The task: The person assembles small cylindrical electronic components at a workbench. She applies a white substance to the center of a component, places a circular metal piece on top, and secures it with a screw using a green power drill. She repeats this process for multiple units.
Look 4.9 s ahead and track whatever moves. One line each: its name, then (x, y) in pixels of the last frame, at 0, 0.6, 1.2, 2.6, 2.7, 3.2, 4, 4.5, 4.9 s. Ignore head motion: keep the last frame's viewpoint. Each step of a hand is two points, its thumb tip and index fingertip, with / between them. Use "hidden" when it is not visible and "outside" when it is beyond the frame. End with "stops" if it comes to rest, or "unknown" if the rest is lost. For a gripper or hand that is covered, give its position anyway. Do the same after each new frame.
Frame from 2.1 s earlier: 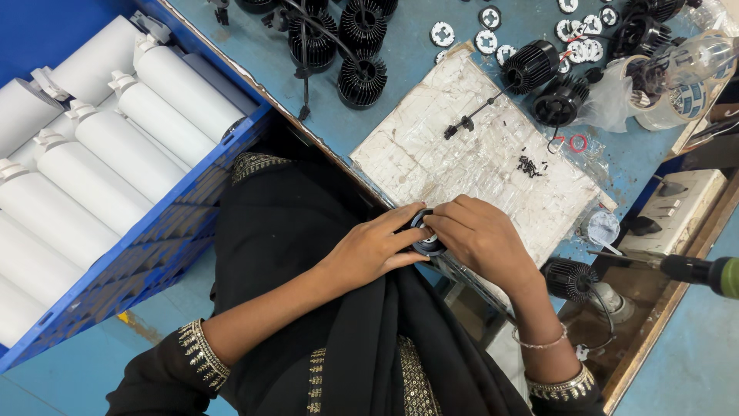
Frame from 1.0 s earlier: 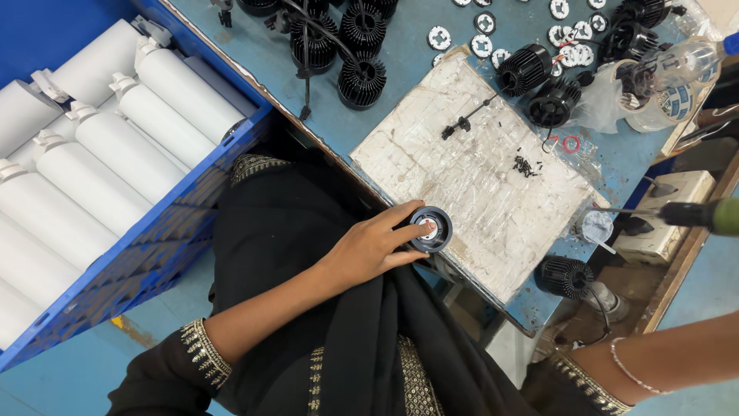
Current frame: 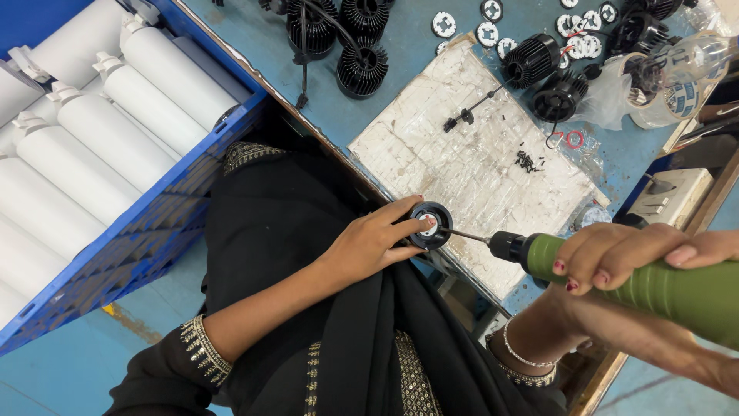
green power drill: (635, 277) (631, 271) (621, 266) (613, 253) (612, 255) (616, 253) (616, 245) (621, 257) (616, 257)
right hand: outside/(678, 252) outside/(672, 247) outside/(621, 236) (710, 372)/(616, 207) (715, 374)/(622, 205) outside/(625, 226) (714, 360)/(611, 203) (735, 390)/(616, 220) (736, 386)/(617, 225)

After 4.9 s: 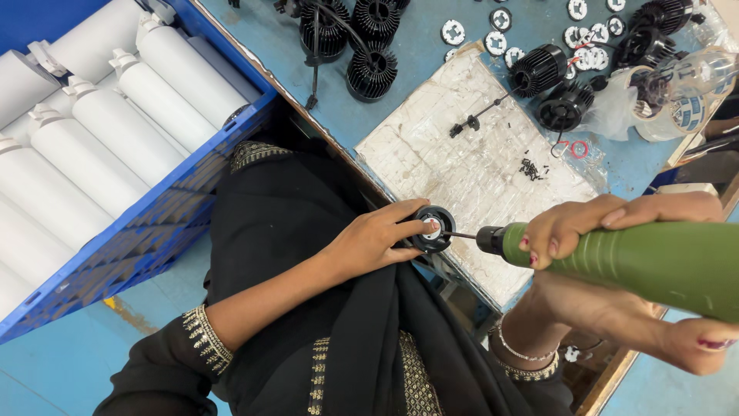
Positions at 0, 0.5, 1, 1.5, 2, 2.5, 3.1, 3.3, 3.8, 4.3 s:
green power drill: (620, 257) (620, 257) (622, 250) (613, 238) (609, 227) (611, 221) (630, 258) (630, 255) (615, 298) (618, 304)
right hand: (731, 384)/(616, 227) (725, 394)/(609, 239) outside/(626, 227) outside/(614, 206) (705, 346)/(614, 195) (727, 339)/(600, 201) outside/(631, 236) (727, 380)/(615, 237) (574, 327)/(599, 275) (588, 311)/(613, 275)

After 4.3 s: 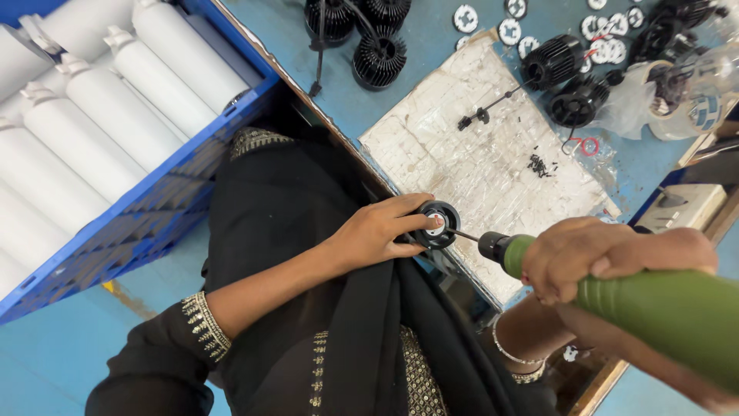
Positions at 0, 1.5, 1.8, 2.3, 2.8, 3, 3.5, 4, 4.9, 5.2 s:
black cylindrical LED housing with white disc: (435, 224) (437, 217) (438, 215) (431, 218) (449, 184) (453, 192) (458, 199) (456, 199) (449, 196) (449, 197)
green power drill: (624, 292) (621, 240) (620, 247) (667, 211) (704, 273) (696, 268) (673, 226) (663, 221) (652, 206) (646, 223)
left hand: (417, 248)/(434, 220) (424, 243)/(436, 213) (425, 243)/(437, 213) (432, 244)/(435, 200) (465, 206)/(444, 155) (451, 221)/(451, 163) (450, 229)/(462, 197) (450, 231)/(459, 197) (445, 227)/(452, 194) (444, 225)/(452, 192)
right hand: (592, 299)/(618, 264) (612, 222)/(627, 185) (612, 226)/(616, 196) outside/(722, 199) outside/(734, 299) outside outside (727, 203)/(733, 181) (681, 195)/(691, 167) (673, 226)/(690, 192)

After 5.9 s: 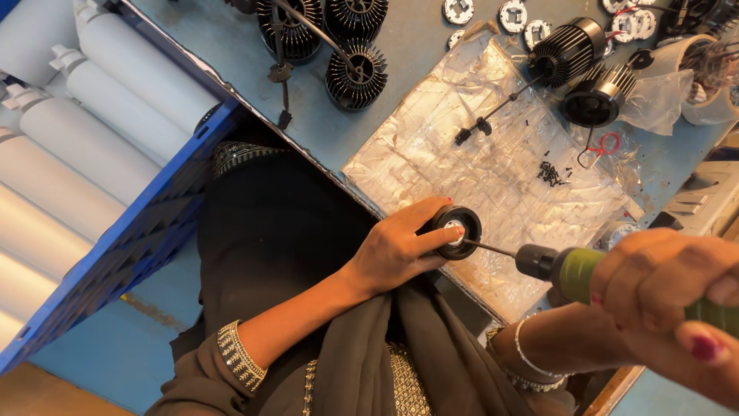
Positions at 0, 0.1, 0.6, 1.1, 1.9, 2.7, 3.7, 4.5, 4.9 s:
black cylindrical LED housing with white disc: (454, 232) (456, 233) (456, 253) (451, 270) (409, 239) outside outside stops
green power drill: (649, 295) (650, 308) (729, 353) outside hidden outside stops
left hand: (445, 259)/(458, 228) (445, 259)/(458, 229) (448, 267)/(458, 235) (446, 271)/(445, 226) (395, 206)/(422, 196) outside outside outside outside
right hand: (675, 323)/(694, 298) (679, 348)/(698, 315) outside outside (462, 234)/(459, 213) (458, 230)/(448, 222) (449, 237)/(440, 230) (448, 236)/(440, 228) (496, 204)/(481, 200)

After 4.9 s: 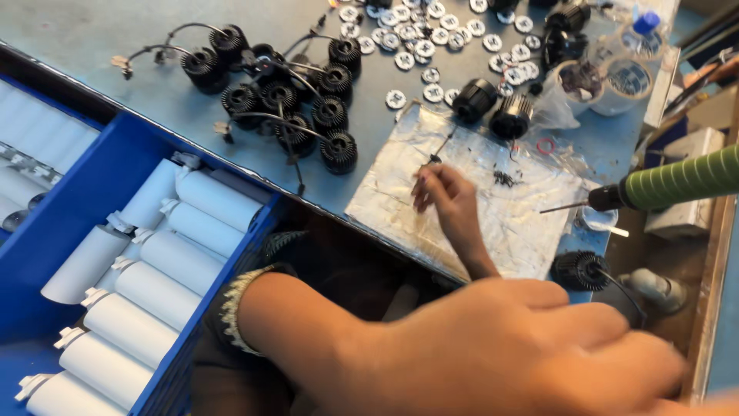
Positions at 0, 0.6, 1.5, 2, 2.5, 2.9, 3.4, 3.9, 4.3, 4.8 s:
black finned housing with wired LED chip: hidden outside (464, 111) (432, 234) (467, 243) (446, 217) (439, 209) (439, 205) (433, 210) (420, 204)
left hand: (582, 393)/(588, 364) (431, 224)/(415, 235) (448, 213)/(433, 225) (461, 263)/(425, 191) (480, 273)/(471, 210) (458, 236)/(428, 189) (432, 201)/(411, 179) (435, 205)/(421, 165) (425, 210)/(426, 186) (398, 197)/(416, 182)
right hand: (428, 174)/(419, 176) outside outside (469, 172)/(431, 173) (475, 267)/(471, 235) (446, 244)/(452, 242) (440, 240)/(442, 228) (437, 237)/(421, 234) (431, 239)/(429, 240) (429, 252)/(429, 253)

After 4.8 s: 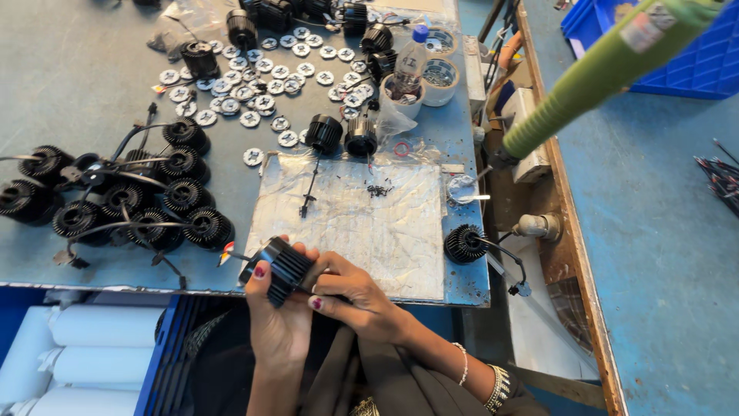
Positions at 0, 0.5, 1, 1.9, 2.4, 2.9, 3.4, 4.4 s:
black finned housing with wired LED chip: (276, 270) (314, 276) (320, 279) (330, 289) (338, 296) (325, 293) (328, 276) (324, 268)
left hand: (262, 268)/(285, 240) (332, 291)/(320, 248) (331, 298)/(321, 249) (343, 333)/(328, 262) (351, 334)/(335, 267) (347, 313)/(327, 264) (349, 295)/(328, 251) (330, 282)/(319, 242)
right hand: (315, 307)/(318, 306) (342, 302)/(338, 302) (356, 311)/(351, 313) (361, 318)/(352, 308) (363, 321)/(353, 306) (348, 292)/(329, 276) (347, 273)/(339, 261) (340, 261)/(346, 247)

